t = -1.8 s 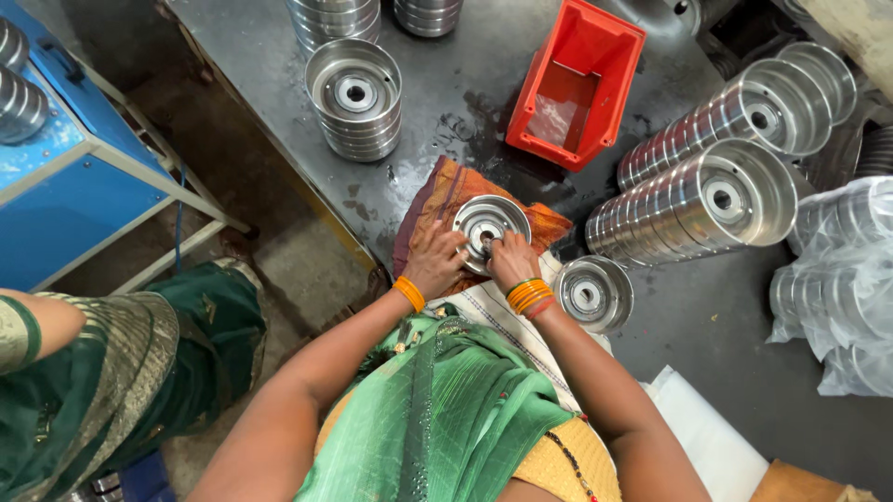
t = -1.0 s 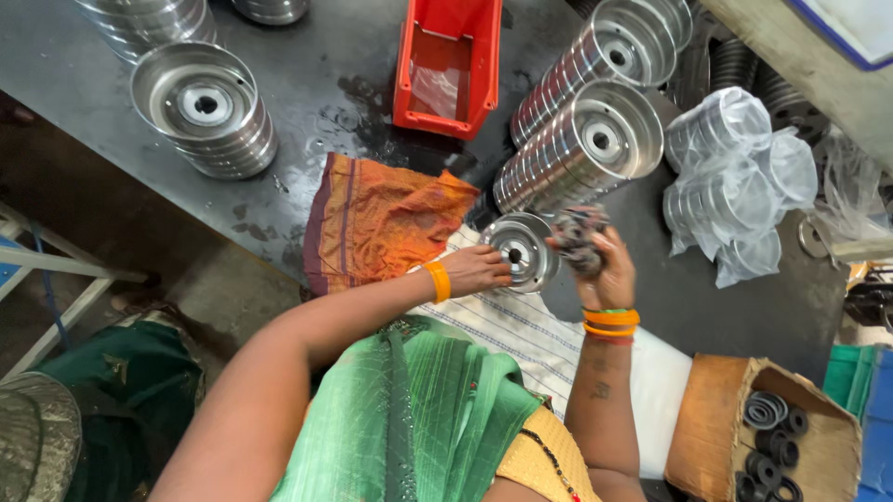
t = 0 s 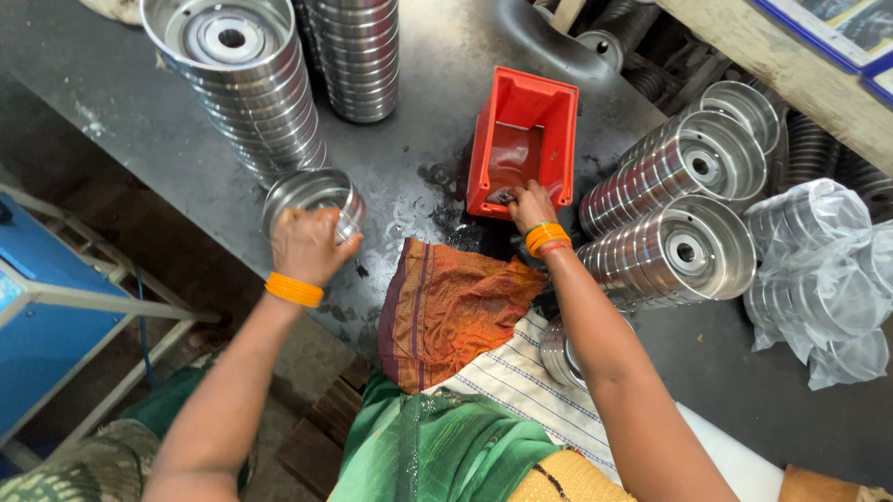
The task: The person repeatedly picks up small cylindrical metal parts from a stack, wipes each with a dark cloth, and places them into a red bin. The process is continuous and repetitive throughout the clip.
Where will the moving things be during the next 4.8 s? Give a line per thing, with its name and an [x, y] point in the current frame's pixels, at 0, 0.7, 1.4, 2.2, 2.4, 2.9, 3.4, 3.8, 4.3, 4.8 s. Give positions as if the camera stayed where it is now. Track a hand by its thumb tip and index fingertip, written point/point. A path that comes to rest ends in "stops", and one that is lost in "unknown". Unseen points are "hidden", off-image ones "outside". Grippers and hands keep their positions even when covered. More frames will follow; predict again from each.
round steel drum part: [314, 206] [482, 335] [471, 367] [469, 362] [458, 352] [465, 365] [464, 319] stops
dark wiping rag: [502, 197] hidden hidden hidden hidden hidden [524, 330] hidden hidden hidden
left hand: [362, 242]/[337, 231] [463, 308]/[462, 313] [446, 318]/[439, 338] [434, 309]/[446, 304] [408, 303]/[422, 302] [447, 330]/[434, 306] [473, 348]/[473, 329] [451, 348]/[442, 310] [449, 345]/[444, 310] [449, 349]/[438, 317]
right hand: [513, 205]/[512, 190] [480, 322]/[493, 313] [466, 320]/[471, 307] [464, 318]/[462, 304] [480, 318]/[483, 308] [466, 351]/[480, 333] [536, 322]/[526, 313] [461, 304]/[465, 296] [469, 289]/[473, 281] [459, 314]/[439, 301]

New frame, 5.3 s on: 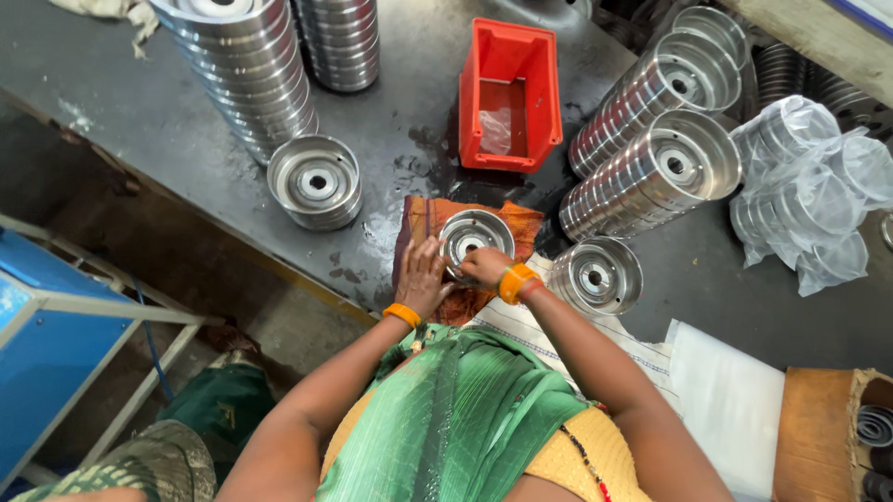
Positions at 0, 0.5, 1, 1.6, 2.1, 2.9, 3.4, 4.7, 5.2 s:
round steel drum part: [476, 245] [477, 235] [614, 267] stops
round steel drum part: [314, 177] [314, 177] [314, 177] [314, 177] [382, 172] [472, 257] [469, 252] [467, 249] [474, 231]
dark wiping rag: hidden [518, 274] [513, 278] [506, 283] [526, 261] [483, 231] [485, 213] hidden [529, 263]
left hand: [458, 287]/[445, 256] [480, 265]/[477, 250] [580, 304]/[593, 299] [376, 209]/[326, 182] [391, 171]/[389, 170] [436, 259]/[439, 263] [457, 258]/[454, 268] [449, 232]/[452, 227] [489, 269]/[484, 245]
right hand: [464, 264]/[468, 275] [518, 268]/[515, 265] [502, 289]/[508, 277] [506, 281]/[507, 275] [528, 254]/[532, 236] [494, 210]/[483, 212] [486, 205]/[482, 202] [476, 255]/[486, 245] [534, 251]/[526, 249]

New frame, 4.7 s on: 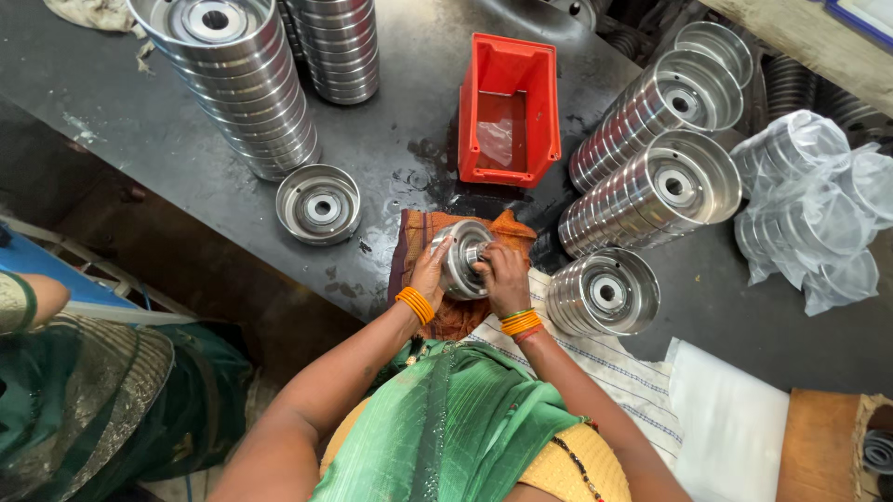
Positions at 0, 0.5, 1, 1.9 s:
round steel drum part: [465, 259] [472, 242] stops
left hand: [447, 242]/[451, 237] [488, 279]/[482, 255] [461, 281]/[448, 250] [457, 285]/[445, 263]
right hand: [473, 265]/[483, 255] [532, 262]/[524, 260] [467, 256]/[461, 244] [463, 249]/[447, 235]

